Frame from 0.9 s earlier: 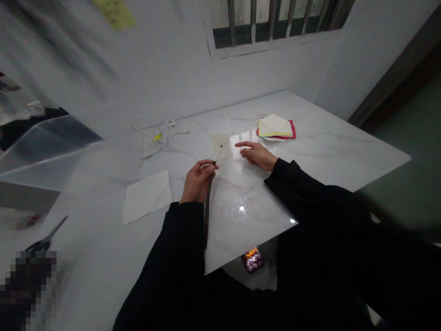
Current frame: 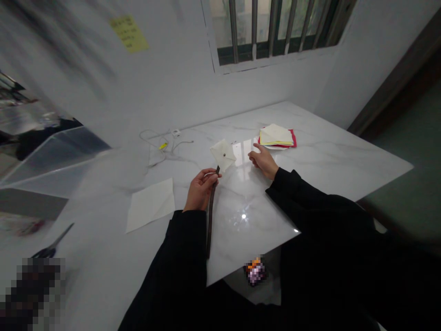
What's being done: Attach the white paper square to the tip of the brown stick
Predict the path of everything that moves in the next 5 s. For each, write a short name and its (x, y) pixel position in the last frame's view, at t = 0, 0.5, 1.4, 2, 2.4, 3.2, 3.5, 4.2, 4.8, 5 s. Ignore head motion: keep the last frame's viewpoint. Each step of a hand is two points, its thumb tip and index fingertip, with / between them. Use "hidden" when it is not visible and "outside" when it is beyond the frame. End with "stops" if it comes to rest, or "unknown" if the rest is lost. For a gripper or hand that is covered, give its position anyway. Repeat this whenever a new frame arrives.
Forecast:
right hand: (249, 154)/(252, 144) (237, 173)/(231, 172) (236, 184)/(229, 186) (236, 184)/(228, 185) (237, 183)/(228, 184) (236, 183)/(227, 183) (236, 183)/(228, 183) (243, 160)/(238, 154) (238, 187)/(231, 191) (236, 176)/(232, 178)

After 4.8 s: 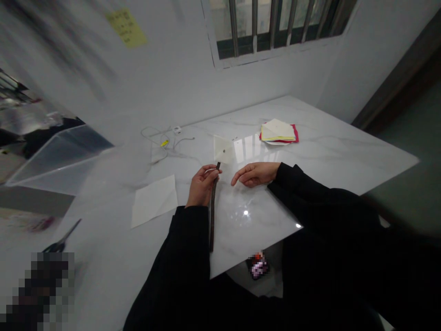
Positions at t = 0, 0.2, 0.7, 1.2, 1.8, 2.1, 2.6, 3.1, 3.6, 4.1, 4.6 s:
right hand: (239, 183)/(232, 186) (237, 172)/(233, 174) (242, 163)/(235, 153) (242, 164)/(235, 156) (238, 173)/(236, 175) (244, 160)/(239, 151) (247, 190)/(237, 194) (246, 187)/(237, 190) (242, 158)/(259, 153) stops

